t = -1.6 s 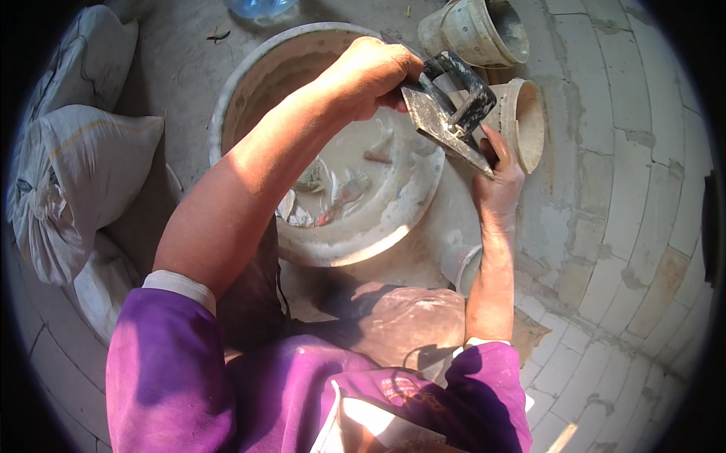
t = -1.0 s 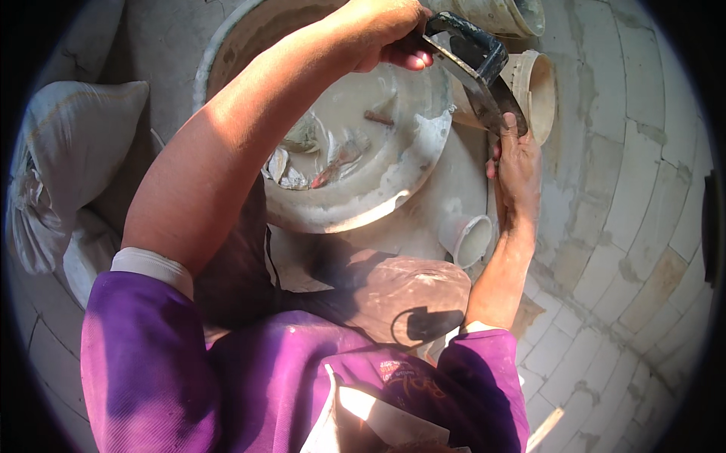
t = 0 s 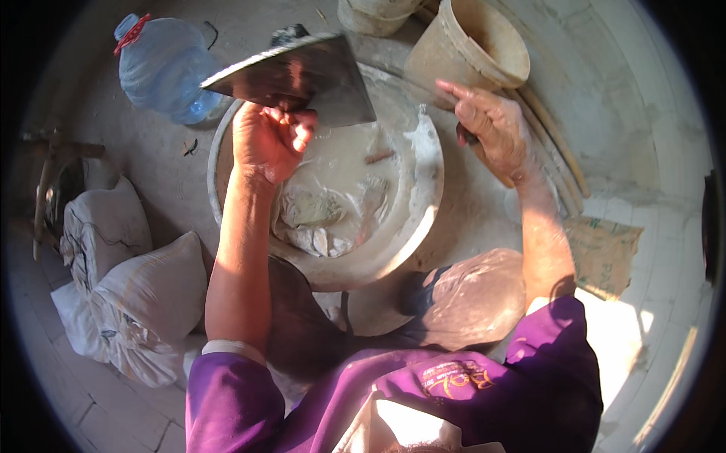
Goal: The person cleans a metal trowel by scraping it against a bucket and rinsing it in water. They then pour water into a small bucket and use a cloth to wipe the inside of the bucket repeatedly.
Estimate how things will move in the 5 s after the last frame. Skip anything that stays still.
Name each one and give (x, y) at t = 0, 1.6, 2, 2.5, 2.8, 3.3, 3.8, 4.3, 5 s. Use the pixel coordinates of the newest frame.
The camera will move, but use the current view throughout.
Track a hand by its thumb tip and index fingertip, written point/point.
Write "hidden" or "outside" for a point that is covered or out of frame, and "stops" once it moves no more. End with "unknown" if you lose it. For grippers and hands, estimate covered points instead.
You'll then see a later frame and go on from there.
black rectangular plastering trowel: (297, 79) (402, 116) (393, 121) (358, 117) (341, 100) (343, 101) (368, 119) (375, 53) (358, 118)
pointed trowel with wooden handle: (422, 91) (441, 102) (430, 99) (439, 116) (407, 95) (446, 68) (445, 114) (413, 92) (436, 119)
left hand: (264, 90)/(265, 115) (341, 105)/(347, 92) (344, 110)/(345, 86) (346, 123)/(305, 56) (339, 119)/(283, 53) (323, 118)/(276, 48) (332, 133)/(342, 82) (317, 106)/(317, 87) (332, 122)/(337, 104)
right hand: (452, 107)/(440, 92) (476, 109)/(464, 99) (460, 97)/(450, 98) (461, 135)/(453, 109) (435, 138)/(432, 97) (468, 104)/(473, 75) (474, 127)/(470, 107) (466, 110)/(451, 111) (447, 143)/(461, 108)

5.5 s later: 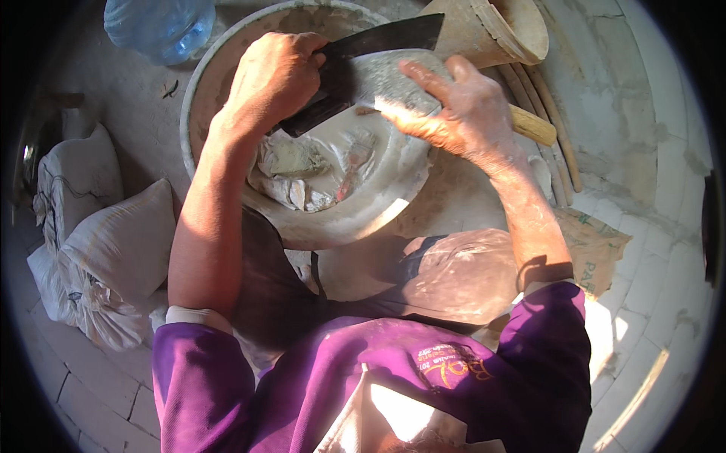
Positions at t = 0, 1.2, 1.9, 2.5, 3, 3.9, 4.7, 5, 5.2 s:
black rectangular plastering trowel: (346, 66) (318, 101) (287, 119) (298, 121) (300, 103) (264, 37) (274, 35) stops
pointed trowel with wooden handle: (406, 84) (446, 44) (442, 47) (437, 55) (437, 63) (362, 129) stops
beige stained plastic bucket: (493, 31) (493, 31) (493, 31) (493, 31) (493, 31) (493, 31) (510, 36) (518, 42) (511, 39)
left hand: (317, 57)/(320, 43) (304, 93)/(291, 89) (276, 101)/(270, 100) (304, 109)/(295, 103) (296, 104)/(281, 104) (246, 44)/(259, 33) (248, 44)/(253, 35) (254, 38)/(258, 30) (256, 38)/(259, 30)
right hand: (402, 114)/(415, 68) (455, 59)/(472, 54) (441, 58)/(459, 50) (438, 67)/(457, 58) (437, 68)/(458, 65) (373, 54)/(380, 48) (496, 60)/(502, 53) (495, 67)/(498, 56) (496, 68)/(499, 57)

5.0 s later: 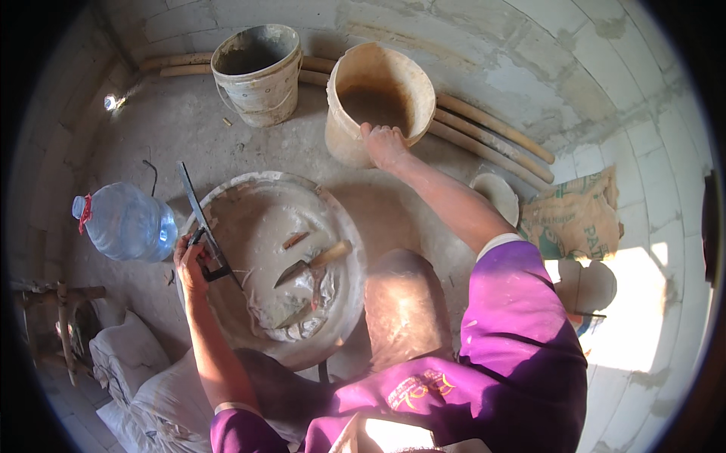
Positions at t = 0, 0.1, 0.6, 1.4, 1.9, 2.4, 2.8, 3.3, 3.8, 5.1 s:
black rectangular plastering trowel: (209, 229) (210, 231) (207, 241) (326, 105) (400, 171) (366, 182) (373, 180) (367, 178) (369, 175) (370, 171)
beige stained plastic bucket: (379, 104) (371, 108) (368, 112) (393, 172) stops
left hand: (196, 244)/(196, 234) (197, 243)/(197, 234) (205, 251)/(200, 244) (305, 91)/(302, 81) (386, 199)/(377, 183) (228, 262)/(218, 252) (231, 269)/(225, 264) stops
right hand: (376, 142)/(372, 132) (376, 142)/(372, 132) (376, 152)/(372, 141) (421, 239)/(415, 228) (407, 162)/(415, 161) (367, 194)/(374, 176) (371, 171)/(383, 159) (372, 155)/(380, 158) (374, 152)/(378, 150) (369, 179)/(384, 184)

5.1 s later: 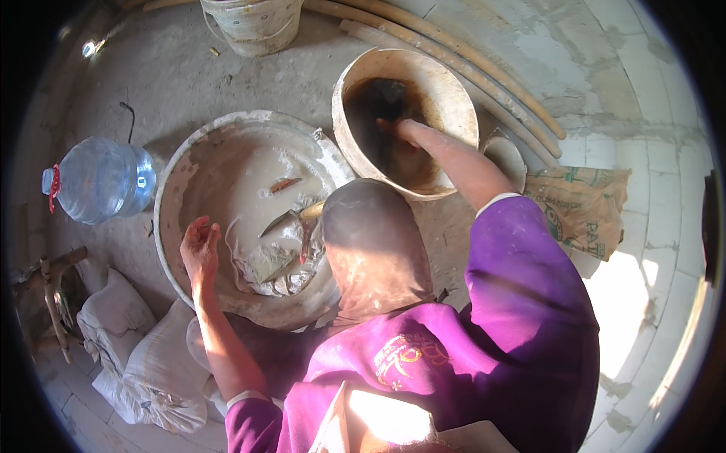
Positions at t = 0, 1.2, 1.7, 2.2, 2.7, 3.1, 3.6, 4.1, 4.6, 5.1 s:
black rectangular plastering trowel: (377, 113) (443, 71) (477, 76) (346, 127) (424, 84) (243, 87) (178, 177) (146, 188) (223, 85) (198, 111)
left hand: (214, 226)/(207, 219) (374, 115)/(349, 66) (400, 158)/(400, 156) (200, 242)/(196, 235) (199, 215)/(190, 204) (215, 82)/(231, 86) (164, 205)/(177, 202) (167, 219)/(177, 203) (263, 188)/(216, 161) (210, 201)/(161, 180)
right hand: (375, 122)/(390, 129) (437, 73)/(422, 66) (468, 74)/(458, 73) (365, 160)/(369, 159) (438, 90)/(433, 81) (273, 86)/(260, 55) (188, 232)/(183, 222) (174, 202)/(174, 192) (224, 96)/(215, 99) (203, 138)/(206, 133)

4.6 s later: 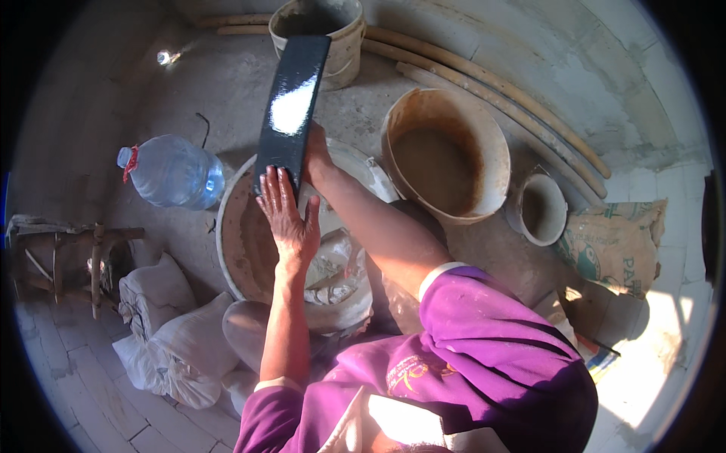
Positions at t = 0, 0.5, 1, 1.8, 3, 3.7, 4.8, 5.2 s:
black rectangular plastering trowel: (290, 111) (269, 129) (247, 168) (224, 204) (213, 217) (225, 194) (226, 201) (227, 206)
pointed trowel with wooden handle: (336, 236) (336, 236) (336, 236) (336, 236) (293, 203) (196, 154) (191, 181) (196, 181)
left hand: (316, 197)/(280, 170) (271, 201)/(232, 179) (239, 199)/(246, 205) (227, 232)/(202, 202) (205, 207)/(204, 206) (243, 200)/(227, 192) (233, 198)/(228, 195) (233, 201)/(228, 197)
right hand: (291, 120)/(283, 122) (272, 151)/(274, 148) (261, 135)/(269, 145) (260, 191)/(255, 185) (332, 200)/(341, 194) (248, 184)/(268, 175) (242, 189)/(255, 177) (248, 189)/(256, 176)

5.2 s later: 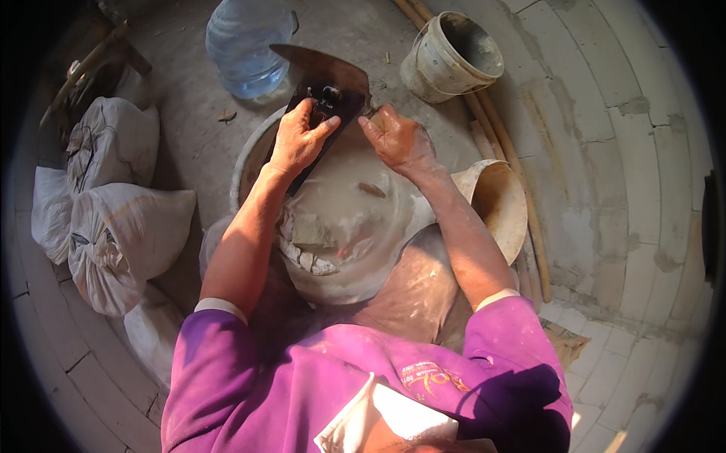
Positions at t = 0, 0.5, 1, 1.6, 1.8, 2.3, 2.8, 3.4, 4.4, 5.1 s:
black rectangular plastering trowel: (320, 117) (309, 108) (329, 121) (296, 135) (313, 108) (294, 123) (307, 122) (390, 94) (411, 128) (579, 195)
pointed trowel with wooden handle: (331, 70) (356, 61) (368, 96) (370, 80) (393, 113) (349, 213) stops
left hand: (337, 120)/(323, 109) (325, 108)/(309, 104) (345, 117)/(329, 110) (354, 121)/(338, 117) (323, 90)/(312, 101) (254, 94)/(268, 95) (244, 100)/(279, 74) (369, 70)/(398, 68) (401, 123)/(378, 128) (584, 172)/(576, 158)
right hand: (364, 124)/(379, 120) (377, 127)/(393, 128) (392, 151)/(407, 148) (384, 133)/(398, 133) (410, 132)/(414, 145) (363, 180)/(375, 174) (328, 202)/(358, 113) (399, 153)/(454, 77) (425, 151)/(425, 86) (582, 185)/(583, 176)

